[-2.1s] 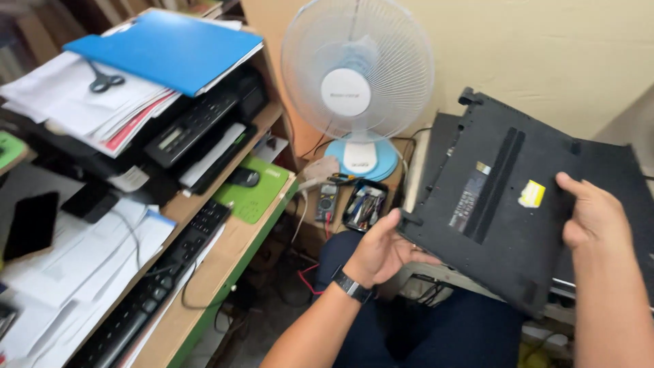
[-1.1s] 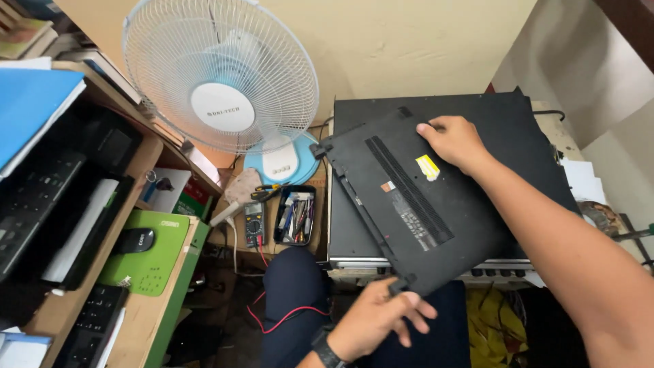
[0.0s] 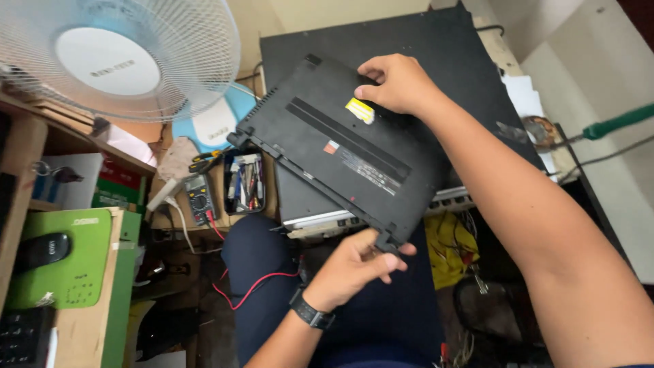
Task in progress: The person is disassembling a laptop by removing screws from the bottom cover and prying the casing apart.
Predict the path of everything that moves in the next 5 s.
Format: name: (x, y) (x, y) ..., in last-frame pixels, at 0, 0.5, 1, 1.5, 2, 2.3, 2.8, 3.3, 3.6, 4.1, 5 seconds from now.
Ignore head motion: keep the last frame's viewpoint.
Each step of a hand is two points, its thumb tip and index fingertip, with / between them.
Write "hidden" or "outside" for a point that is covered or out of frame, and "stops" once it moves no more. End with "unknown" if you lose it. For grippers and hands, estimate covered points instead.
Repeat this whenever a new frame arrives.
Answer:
black laptop with yellow sticker: (345, 143) (344, 145) (347, 142) (357, 148) (371, 150) (372, 152) (370, 150) (380, 155) (376, 157) (353, 175) (336, 169)
left hand: (397, 260)/(403, 248) (383, 248)/(387, 235) (371, 240)/(377, 230) (360, 224)/(367, 235) (372, 230)/(369, 235) (369, 232)/(370, 240) (371, 233)/(372, 243) (412, 232)/(401, 209) (415, 242)/(401, 189) (371, 263)/(362, 222) (360, 270)/(344, 236)
right hand: (357, 92)/(359, 73) (383, 116)/(385, 94) (417, 113)/(420, 100) (399, 241)/(400, 222) (397, 240)/(401, 215) (398, 238)/(404, 215) (390, 235)/(400, 218) (412, 212)/(409, 200) (409, 213)/(406, 205) (402, 227)/(407, 207) (387, 242)/(381, 231)

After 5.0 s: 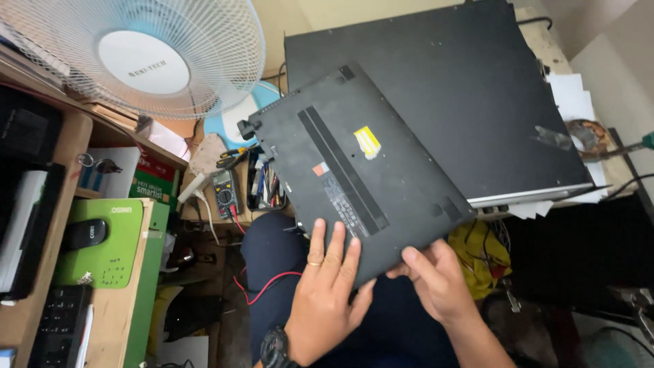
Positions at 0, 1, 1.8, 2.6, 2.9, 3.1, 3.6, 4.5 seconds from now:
black laptop with yellow sticker: (356, 172) (354, 174) (349, 167) (339, 150) (352, 150) (359, 155) (388, 167) (393, 164)
thin metal pry tool with dark handle: hidden hidden hidden hidden outside (544, 133) (520, 221) hidden
left hand: (374, 279)/(358, 242) (441, 242)/(474, 193) (442, 244)/(469, 199) (450, 219)/(455, 203) (449, 229)/(480, 189) (456, 238)/(480, 188) (469, 225)/(498, 179) (486, 239)/(514, 210)
right hand: (406, 251)/(401, 238) (439, 230)/(463, 195) (569, 77)/(554, 76) (549, 69)/(540, 75) (565, 25)/(573, 25) (543, 154)/(554, 113) (521, 237)/(524, 207) (491, 195)/(502, 196)

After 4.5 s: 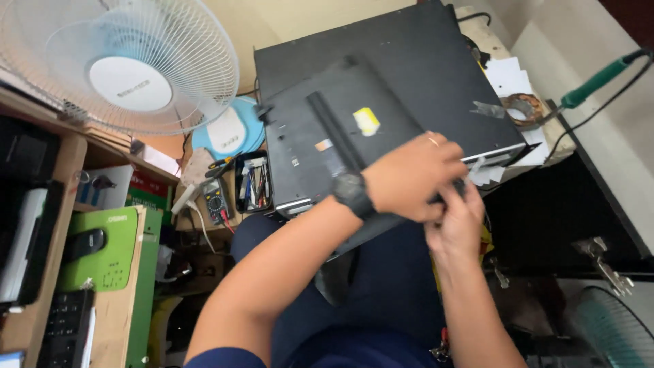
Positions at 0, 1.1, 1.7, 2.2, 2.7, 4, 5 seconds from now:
black laptop with yellow sticker: (353, 153) (375, 145) (377, 145) (379, 148) (377, 147) (403, 149) (403, 152)
left hand: (439, 209)/(456, 180) (458, 206)/(457, 186) (450, 217)/(450, 196) (445, 215)/(466, 193) (443, 232)/(464, 190) (440, 219)/(450, 168) (433, 214)/(437, 177)
right hand: (438, 170)/(447, 170) (465, 220)/(462, 204) (464, 213)/(457, 204) (462, 213)/(459, 204) (460, 212)/(454, 204) stops

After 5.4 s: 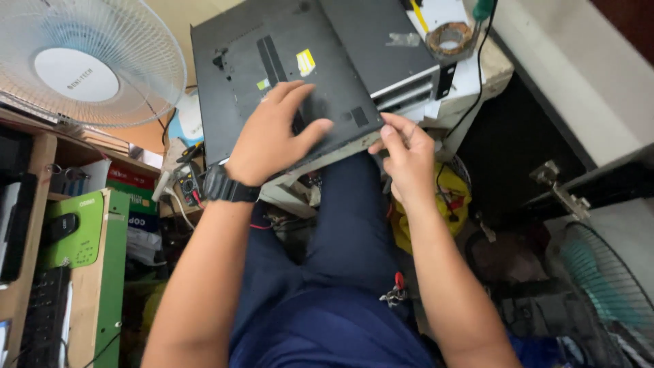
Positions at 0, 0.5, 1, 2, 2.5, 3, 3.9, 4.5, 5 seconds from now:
black laptop with yellow sticker: (294, 90) (221, 37) (158, 64) (191, 24) (204, 2) outside outside outside outside
thin metal pry tool with dark handle: (351, 130) (313, 112) (232, 124) (317, 77) (370, 75) (388, 123) (365, 92) (353, 113) (364, 97)
left hand: (329, 121)/(313, 86) (253, 123)/(230, 68) (235, 119)/(197, 74) (249, 58)/outside (303, 69)/outside (298, 66)/outside (298, 68)/outside (302, 64)/outside (304, 65)/outside
right hand: (387, 129)/(382, 118) (268, 110)/(265, 54) (195, 115)/(179, 92) (287, 68)/(290, 36) (367, 92)/(361, 12) (377, 104)/(364, 49) (313, 71)/(320, 66) (305, 79)/(309, 80) (313, 71)/(313, 73)

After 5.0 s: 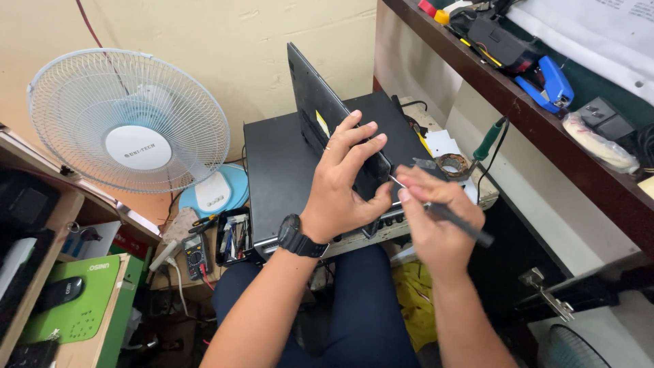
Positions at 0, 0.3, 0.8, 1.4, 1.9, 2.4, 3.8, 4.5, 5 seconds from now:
thin metal pry tool with dark handle: (443, 213) (446, 198) (425, 225) (438, 180) (437, 187) (440, 187) (437, 191) (430, 206) (446, 202)
left hand: (389, 182)/(387, 139) (385, 181)/(384, 140) (388, 177)/(387, 137) (377, 175)/(375, 137) (380, 177)/(370, 156) (379, 176)/(376, 157) (385, 181)/(375, 158) (386, 181)/(383, 157) (381, 179)/(374, 163)
right hand: (401, 189)/(406, 192) (399, 187)/(409, 188) (393, 186)/(393, 192) (389, 177)/(402, 177) (388, 180)/(400, 180) (393, 179)/(401, 179) (392, 180)/(404, 181) (391, 180)/(397, 186) (396, 180)/(407, 184)

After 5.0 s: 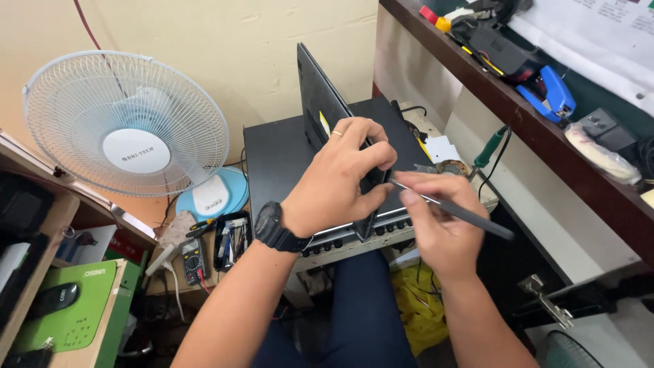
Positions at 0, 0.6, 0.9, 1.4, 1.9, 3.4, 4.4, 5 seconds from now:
thin metal pry tool with dark handle: (455, 211) (408, 185) (393, 177) (393, 177) (393, 177) (393, 177) (393, 177) hidden
left hand: (387, 185)/(381, 170) (382, 185)/(379, 170) (377, 182)/(376, 171) (378, 187)/(378, 170) (372, 188)/(379, 174) (385, 187)/(386, 175) (345, 160)/(367, 159) (355, 147)/(361, 158)
right hand: (403, 188)/(414, 192) (389, 182)/(393, 176) (389, 156)/(380, 137) (392, 171)/(380, 127) (383, 171)/(361, 133) (364, 132)/(352, 116) (356, 140)/(345, 119) (362, 142)/(348, 122)

